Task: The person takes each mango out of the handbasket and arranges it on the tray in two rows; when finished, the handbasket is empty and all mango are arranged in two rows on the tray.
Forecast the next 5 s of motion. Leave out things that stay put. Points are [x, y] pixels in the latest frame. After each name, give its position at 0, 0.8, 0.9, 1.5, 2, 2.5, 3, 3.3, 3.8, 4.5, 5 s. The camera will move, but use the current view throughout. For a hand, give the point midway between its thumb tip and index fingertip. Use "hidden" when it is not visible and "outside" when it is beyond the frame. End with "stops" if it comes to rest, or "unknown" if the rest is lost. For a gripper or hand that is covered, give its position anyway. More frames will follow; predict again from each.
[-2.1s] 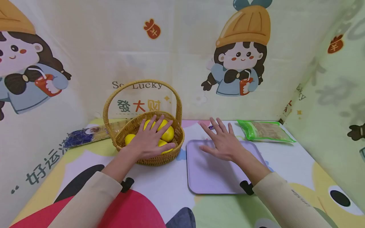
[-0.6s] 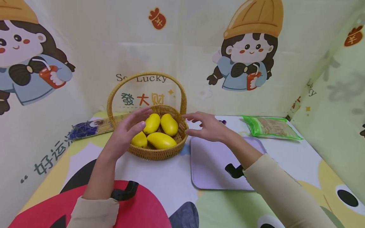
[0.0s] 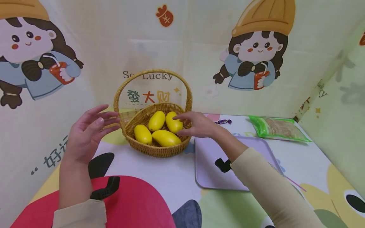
yellow mango: [167, 138] [164, 136] [163, 136] [165, 137] [169, 132] [174, 128] [194, 124] [204, 129] [211, 133] [210, 142] [211, 142]
left hand: [106, 111] [123, 129] stops
right hand: [175, 127] [161, 137] [161, 138] [162, 138] [163, 131] [172, 127] [192, 123] [203, 128] [212, 133] [209, 143] [210, 143]

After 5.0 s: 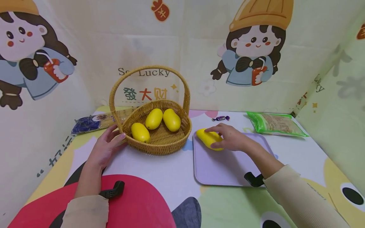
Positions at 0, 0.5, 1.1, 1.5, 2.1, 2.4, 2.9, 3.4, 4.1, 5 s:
yellow mango: [172, 120] [172, 120] [172, 120] [172, 120] [172, 120] [172, 120] [169, 120] [168, 119] [168, 118] [166, 116]
right hand: [209, 140] [208, 140] [205, 130] [197, 123] [175, 117] [169, 116] [162, 113] [164, 117] stops

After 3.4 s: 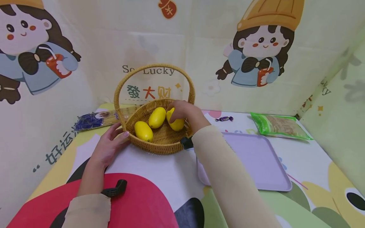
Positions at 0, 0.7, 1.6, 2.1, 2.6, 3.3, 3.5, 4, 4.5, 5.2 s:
yellow mango: [175, 120] [174, 120] [174, 117] [174, 115] [179, 116] [200, 118] [206, 120] [221, 124] [232, 128] [245, 139]
right hand: [168, 116] [168, 118] [168, 115] [169, 113] [175, 115] [198, 119] [204, 120] [220, 125] [232, 129] [244, 139]

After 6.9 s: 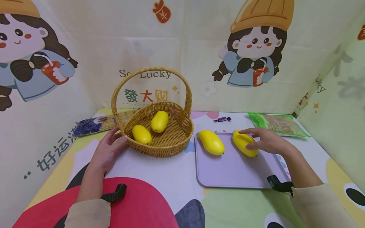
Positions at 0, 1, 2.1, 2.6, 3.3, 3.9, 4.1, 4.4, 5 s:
right hand: [243, 142] [220, 123] [172, 117] [166, 114] [156, 111] [154, 121] [154, 124] [154, 125] [155, 119]

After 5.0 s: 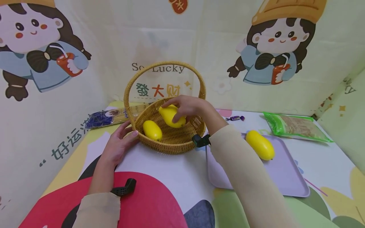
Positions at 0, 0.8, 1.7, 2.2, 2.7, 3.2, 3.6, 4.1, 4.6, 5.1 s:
yellow mango: [172, 116] [185, 116] [210, 130] [222, 145] [228, 164] [227, 172] stops
right hand: [167, 115] [180, 116] [208, 130] [221, 145] [224, 164] [223, 173] [224, 174] [225, 172] [225, 171] [228, 172]

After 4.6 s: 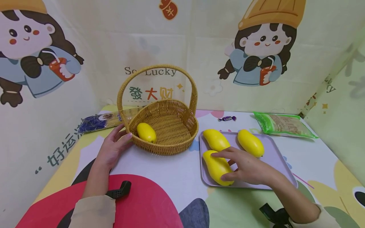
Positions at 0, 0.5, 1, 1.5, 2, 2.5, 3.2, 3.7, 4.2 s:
right hand: [216, 169] [219, 169] [220, 171] [220, 169] [216, 145] [195, 124] [169, 118] [157, 122] [146, 129]

